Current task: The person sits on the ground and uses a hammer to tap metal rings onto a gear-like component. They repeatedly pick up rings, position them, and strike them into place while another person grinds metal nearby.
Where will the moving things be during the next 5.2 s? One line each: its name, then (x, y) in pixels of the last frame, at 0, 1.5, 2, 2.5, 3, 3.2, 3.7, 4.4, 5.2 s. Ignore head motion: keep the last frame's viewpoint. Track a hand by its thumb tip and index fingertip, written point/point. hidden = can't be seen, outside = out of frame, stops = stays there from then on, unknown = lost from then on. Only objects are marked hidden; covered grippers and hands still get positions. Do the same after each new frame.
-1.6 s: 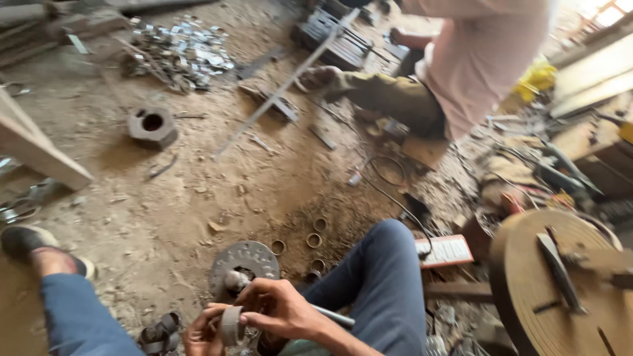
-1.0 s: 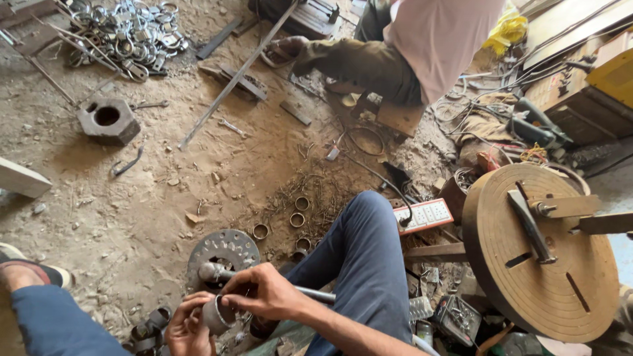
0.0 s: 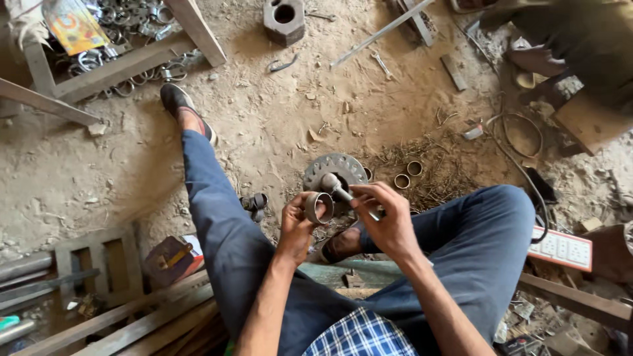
short wide metal ring: (319, 208) (327, 221) (331, 229) (327, 226) (334, 225) (335, 225) (324, 221) (332, 225) (334, 229)
left hand: (322, 207)/(321, 200) (319, 216)/(320, 213) (325, 222)/(327, 210) (323, 221)/(324, 207) (326, 220)/(326, 217) (325, 219)/(324, 216) (319, 213)/(320, 209) (326, 218)/(330, 214) (329, 221)/(330, 216)
right hand: (354, 203)/(352, 187) (340, 213)/(341, 207) (340, 222)/(338, 212) (340, 220)/(341, 213) (340, 220)/(339, 210) (340, 221)/(341, 213) (344, 211)/(345, 204) (340, 217)/(341, 213) (339, 222)/(338, 215)

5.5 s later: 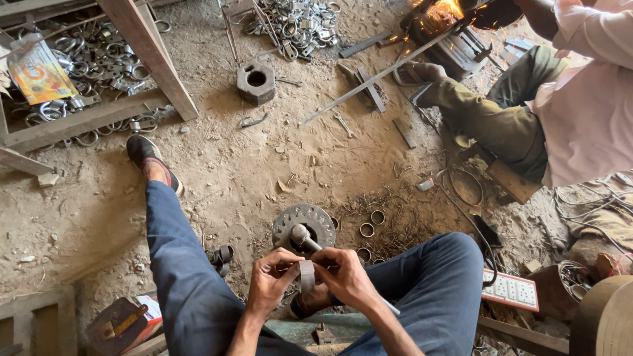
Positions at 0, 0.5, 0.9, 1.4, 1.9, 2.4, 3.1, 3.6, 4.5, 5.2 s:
short wide metal ring: (307, 276) (302, 273) (307, 276) (299, 270) (306, 264) (263, 240) (275, 237) (295, 249) (294, 252) (285, 246)
dark curved metal hand tool: hidden hidden hidden hidden hidden hidden (316, 314) (353, 250) (313, 254) (309, 254)
left hand: (302, 269)/(303, 265) (299, 266)/(302, 264) (301, 268)/(302, 265) (300, 261)/(302, 259) (301, 258)/(308, 250) (240, 243)/(258, 227) (290, 249)/(267, 224) (304, 262)/(291, 237) (305, 259)/(290, 234) (295, 255)/(278, 236)
right hand: (313, 268)/(311, 262) (311, 267)/(310, 263) (313, 271)/(310, 264) (312, 267)/(310, 264) (319, 256)/(315, 254) (323, 350)/(301, 336) (319, 324)/(310, 313) (356, 253)/(363, 239) (313, 261)/(319, 251) (312, 261)/(309, 246)

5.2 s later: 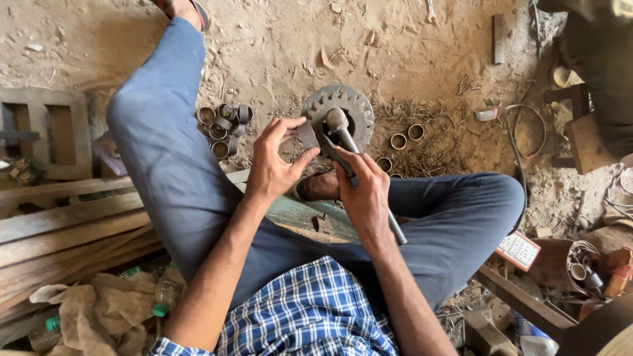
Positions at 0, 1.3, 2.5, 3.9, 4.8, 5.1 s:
short wide metal ring: (308, 135) (312, 134) (325, 138) (324, 137) (315, 130) (315, 136)
dark curved metal hand tool: (334, 154) (331, 144) (347, 147) (340, 144) (334, 140) (337, 146)
left hand: (318, 150)/(303, 121) (317, 150)/(313, 113) (336, 153)/(323, 120) (329, 156)/(321, 119) (323, 147)/(309, 113) (330, 150)/(315, 115)
right hand: (335, 163)/(337, 145) (331, 171)/(332, 161) (352, 167)/(352, 149) (346, 168)/(346, 146) (341, 166)/(343, 142) (349, 176)/(349, 143)

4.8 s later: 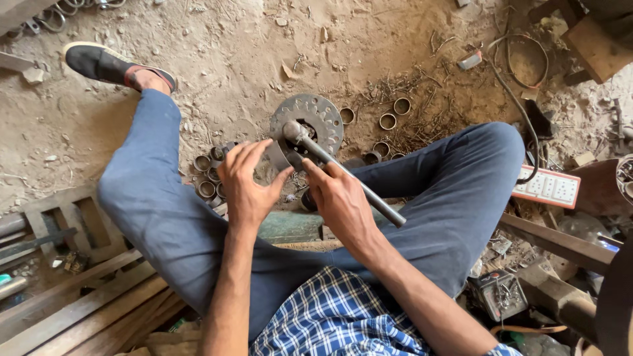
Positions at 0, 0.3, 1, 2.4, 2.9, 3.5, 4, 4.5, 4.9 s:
short wide metal ring: (278, 156) (277, 162) (284, 162) (263, 152) (264, 154) (268, 152) (267, 156) (278, 161) (294, 165)
dark curved metal hand tool: (296, 160) (299, 165) (303, 163) (318, 241) (316, 239) (294, 242) (297, 251) (291, 244) (291, 244)
left hand: (291, 169)/(268, 142) (295, 170)/(271, 143) (295, 174)/(275, 147) (273, 173)/(251, 133) (276, 176)/(253, 137) (280, 173)/(258, 134) (279, 176)/(256, 139) (286, 182)/(274, 142) (299, 183)/(295, 148)
right hand: (310, 182)/(305, 160) (320, 189)/(309, 159) (323, 194)/(312, 166) (333, 238)/(321, 236) (317, 252)/(305, 243) (300, 241)/(277, 236) (304, 253)/(283, 244) (312, 184)/(302, 163) (309, 186)/(308, 177)

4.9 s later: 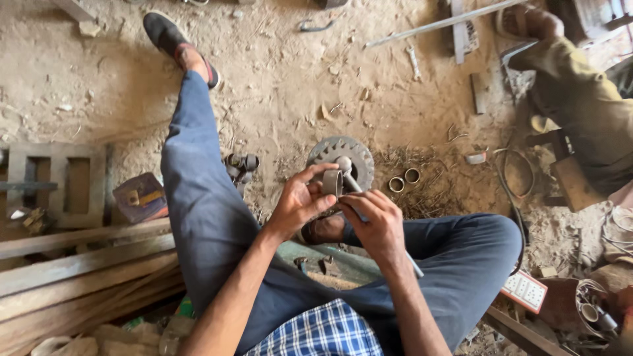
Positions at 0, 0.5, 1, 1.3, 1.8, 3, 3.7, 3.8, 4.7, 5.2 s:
short wide metal ring: (332, 183) (320, 188) (325, 188) (333, 194) (336, 198) (333, 200) (327, 198) (327, 199) (329, 204) (332, 204)
left hand: (334, 201)/(337, 168) (319, 196)/(333, 175) (317, 190)/(333, 174) (329, 203)/(340, 183) (334, 209)/(342, 189) (331, 206)/(337, 198) (317, 195)/(331, 193) (319, 194)/(331, 190) (327, 200)/(334, 195) (330, 198)/(337, 195)
right hand: (341, 206)/(343, 198) (343, 216)/(344, 208) (355, 194)/(359, 173) (346, 194)/(353, 188) (347, 195)/(353, 193) (348, 200)/(351, 191) (350, 201)/(353, 190) (345, 201)/(351, 188) (342, 206)/(350, 193) (345, 199)/(350, 193)

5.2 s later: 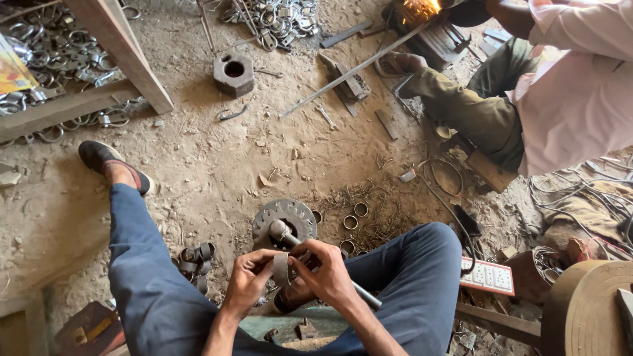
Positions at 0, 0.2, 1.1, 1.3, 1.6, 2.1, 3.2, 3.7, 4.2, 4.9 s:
short wide metal ring: (282, 269) (285, 266) (295, 247) (286, 252) (270, 250) (251, 239) (262, 252) stops
dark curved metal hand tool: (271, 335) (271, 335) (271, 335) (271, 335) (270, 334) (270, 333) (283, 260) (277, 252) stops
left hand: (280, 263)/(286, 258) (280, 262)/(285, 257) (280, 264)/(280, 243) (292, 274)/(280, 235) (277, 267)/(263, 233) (260, 243)/(252, 222) (270, 269)/(262, 239) (268, 264)/(255, 239) stops
right hand: (290, 261)/(293, 253) (292, 263)/(291, 239) (301, 252)/(300, 230) (295, 255)/(292, 236) (297, 255)/(288, 248) (278, 346)/(271, 324) (301, 277)/(288, 253) (301, 282)/(281, 253) (304, 289)/(283, 254) (307, 291)/(285, 256)

